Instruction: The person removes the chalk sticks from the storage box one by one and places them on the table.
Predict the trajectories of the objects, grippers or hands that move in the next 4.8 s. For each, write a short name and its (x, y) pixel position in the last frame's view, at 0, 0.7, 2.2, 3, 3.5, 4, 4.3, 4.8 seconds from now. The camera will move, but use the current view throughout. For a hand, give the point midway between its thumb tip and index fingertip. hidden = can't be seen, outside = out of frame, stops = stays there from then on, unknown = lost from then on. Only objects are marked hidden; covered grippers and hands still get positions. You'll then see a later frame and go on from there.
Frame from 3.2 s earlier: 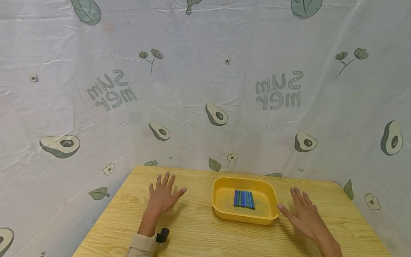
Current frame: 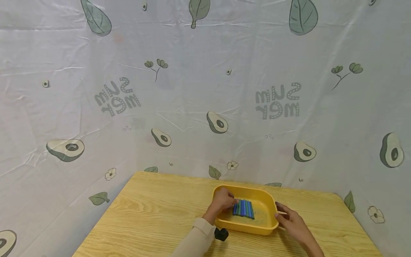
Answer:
blue chalk stick: (234, 208) (234, 207) (227, 195) (205, 192) (194, 195) (189, 200) (189, 201) (189, 203)
left hand: (239, 202) (239, 206) (233, 191) (210, 188) (198, 191) (194, 196) (194, 198) (194, 200)

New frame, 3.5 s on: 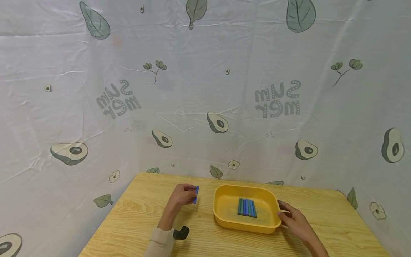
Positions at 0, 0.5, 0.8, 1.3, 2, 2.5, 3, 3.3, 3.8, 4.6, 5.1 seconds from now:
blue chalk stick: (196, 195) (192, 200) (191, 201) (191, 204) stops
left hand: (200, 192) (196, 196) (196, 198) (196, 200) (196, 202) (196, 202) (198, 199) (200, 197) (209, 194) (225, 189) (235, 190)

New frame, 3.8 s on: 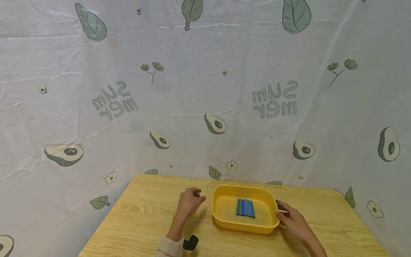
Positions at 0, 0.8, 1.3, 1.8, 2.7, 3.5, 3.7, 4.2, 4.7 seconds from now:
left hand: (207, 194) (223, 189) (233, 191) (239, 190) (243, 198) (242, 204) (242, 205) (242, 203) (243, 201)

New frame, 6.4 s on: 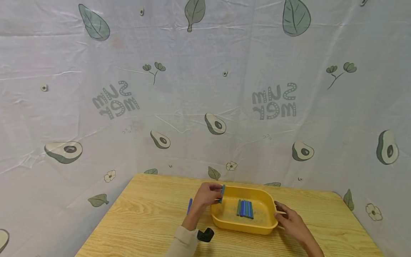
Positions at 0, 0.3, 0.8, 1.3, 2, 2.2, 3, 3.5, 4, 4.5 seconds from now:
teal chalk stick: (222, 194) (216, 194) (209, 196) (202, 197) (191, 199) (190, 199) (187, 201) (187, 205) stops
left hand: (227, 192) (221, 191) (214, 194) (206, 195) (195, 196) (195, 197) (190, 198) stops

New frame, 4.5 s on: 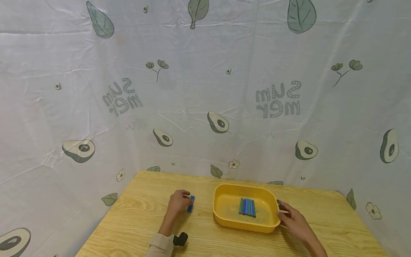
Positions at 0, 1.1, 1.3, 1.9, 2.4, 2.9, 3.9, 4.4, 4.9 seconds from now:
left hand: (195, 198) (214, 187) (218, 186) (232, 190) (238, 194) (242, 196) (247, 203) stops

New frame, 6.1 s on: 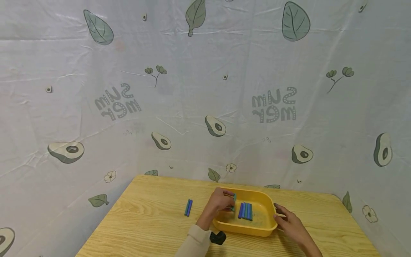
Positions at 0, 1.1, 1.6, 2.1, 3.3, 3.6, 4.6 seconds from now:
green chalk stick: (234, 202) (206, 198) (190, 200) (183, 204) (183, 207) stops
left hand: (239, 200) (211, 195) (194, 197) (187, 202) (188, 204) (188, 203) (199, 195)

